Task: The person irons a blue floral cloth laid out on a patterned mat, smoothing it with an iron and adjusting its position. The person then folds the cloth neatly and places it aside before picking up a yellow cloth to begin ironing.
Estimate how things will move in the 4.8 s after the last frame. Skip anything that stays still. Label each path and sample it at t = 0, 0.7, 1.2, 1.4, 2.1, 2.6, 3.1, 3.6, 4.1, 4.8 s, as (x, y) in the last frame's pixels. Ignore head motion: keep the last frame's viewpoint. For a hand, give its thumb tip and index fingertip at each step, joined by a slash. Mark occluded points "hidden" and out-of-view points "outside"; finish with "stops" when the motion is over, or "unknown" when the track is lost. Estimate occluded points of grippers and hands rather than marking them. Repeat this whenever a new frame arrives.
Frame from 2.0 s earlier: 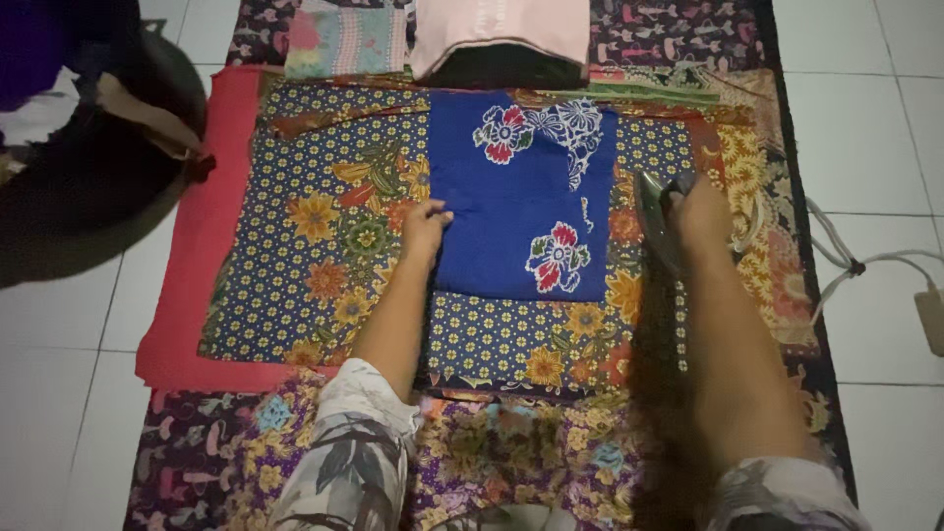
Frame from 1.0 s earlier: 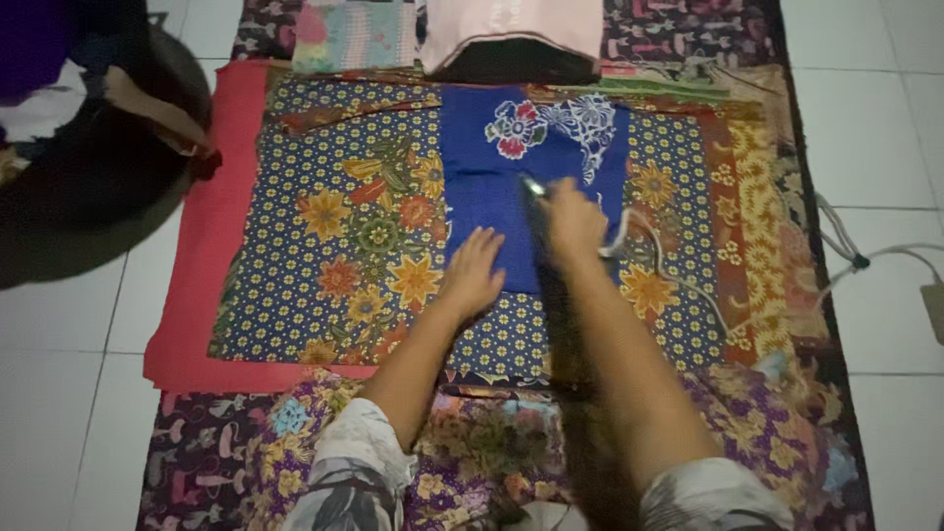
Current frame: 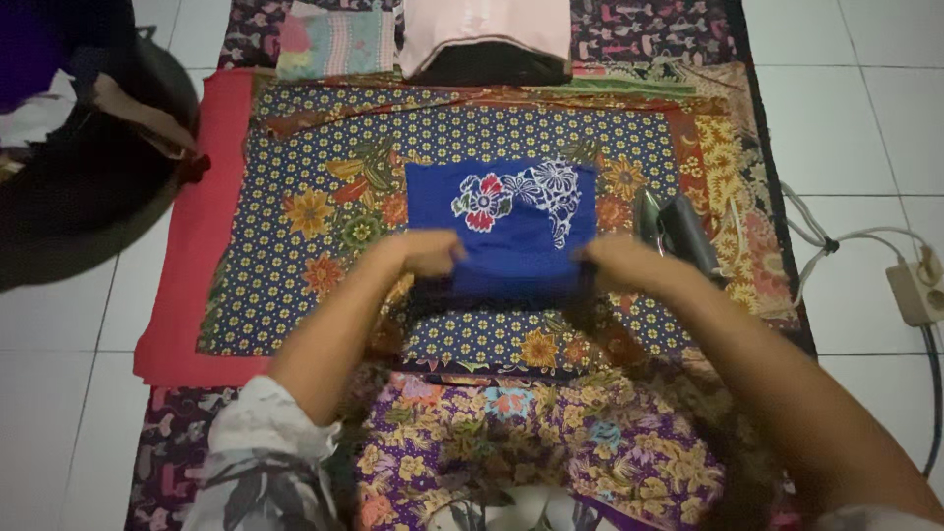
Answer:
blue floral cloth: (501, 233) (500, 216) (506, 209) (498, 204) (500, 209) (499, 209) (502, 214) (503, 168) (504, 21) outside
dark electric iron: (676, 239) (676, 239) (624, 223) (509, 218) (506, 204) (598, 207) (661, 217) stops
left hand: (439, 263)/(459, 260) (482, 237)/(451, 204) (396, 201)/(392, 194) (390, 204)/(386, 191) (461, 186)/(446, 163) (460, 211)/(433, 182) (434, 217)/(417, 212) (416, 139)/(414, 104) (424, 20)/outside (268, 76)/(228, 42)
right hand: (594, 268)/(572, 261) (550, 229)/(575, 195) (629, 195)/(648, 196) (523, 179)/(540, 189) (506, 162)/(528, 164) (607, 172)/(630, 169) (603, 200)/(616, 206) (584, 137)/(606, 114) (562, 42)/outside (299, 80)/(294, 37)

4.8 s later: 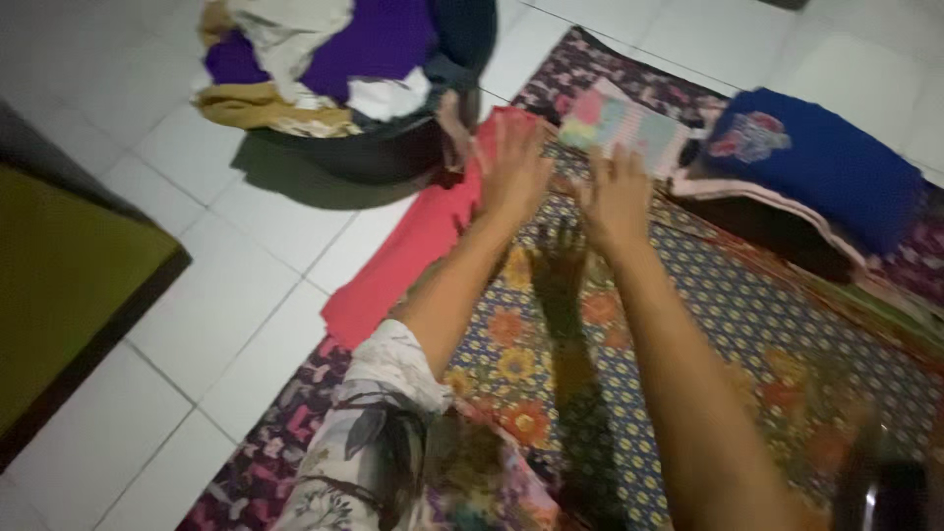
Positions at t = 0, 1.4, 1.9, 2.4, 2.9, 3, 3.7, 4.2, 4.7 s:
mustard yellow garment: (258, 106) (269, 82) (364, 128) (489, 223) (578, 364) (594, 392) outside (648, 397) (634, 377)
left hand: (549, 166)/(534, 125) (346, 110)/(349, 110) (410, 160)/(404, 122) (493, 207)/(500, 182) (703, 369)/(705, 346) (743, 407)/(744, 384) (685, 385)/(695, 367) (576, 393)/(577, 377) (584, 391)/(589, 371)
right hand: (573, 183)/(593, 145) (408, 149)/(405, 108) (489, 166)/(483, 153) (717, 265)/(697, 235) (874, 410)/(822, 372) (909, 445)/(863, 404) outside (797, 530)/(787, 510) (742, 498)/(749, 479)

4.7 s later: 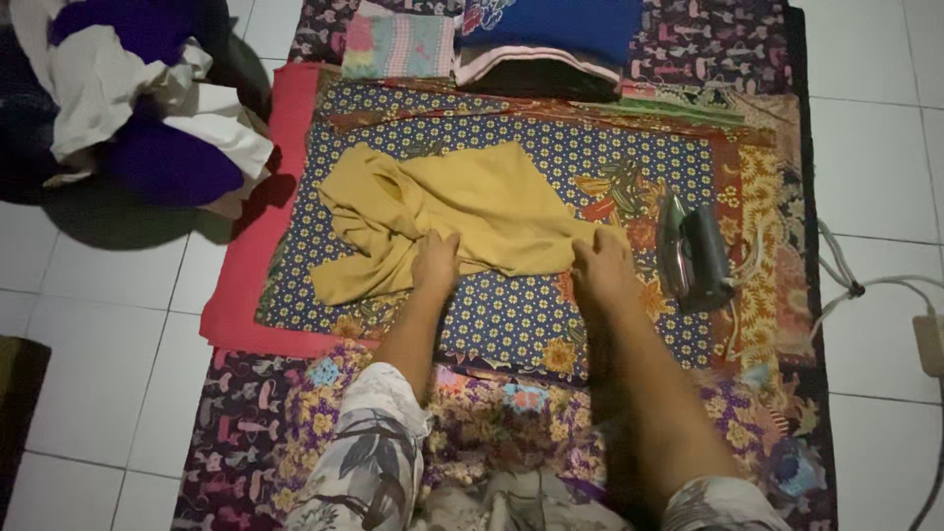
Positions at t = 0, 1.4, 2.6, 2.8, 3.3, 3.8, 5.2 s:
mustard yellow garment: (457, 214) (469, 209) (479, 209) (475, 210) (451, 163) (461, 205) (465, 195)
left hand: (455, 257)/(454, 240) (447, 212)/(437, 205) (386, 186)/(376, 170) (384, 184)/(375, 167) (319, 76)/(328, 70) (414, 256)/(402, 244) (463, 241)/(466, 237)
right hand: (580, 268)/(580, 252) (590, 287)/(589, 276) (616, 266)/(621, 253) (612, 258)/(613, 249) (683, 154)/(691, 151) (621, 271)/(623, 264) (607, 241)/(612, 242)

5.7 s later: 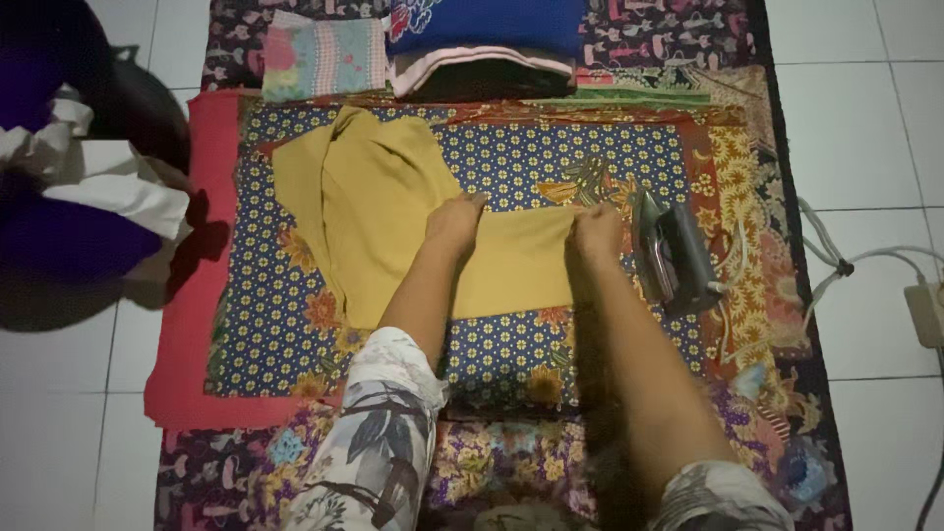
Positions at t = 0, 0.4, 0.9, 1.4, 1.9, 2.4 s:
mustard yellow garment: (413, 229) (416, 242) (416, 240) (420, 245) stops
left hand: (467, 218)/(479, 207) (496, 249)/(491, 225) (520, 291)/(512, 249) (512, 296)/(512, 255) (701, 325)/(704, 268) (768, 377)/(781, 318)
right hand: (582, 210)/(586, 216) (536, 261)/(548, 229) (545, 257)/(555, 234) (566, 252)/(575, 215) (715, 319)/(746, 286) (708, 392)/(742, 356)

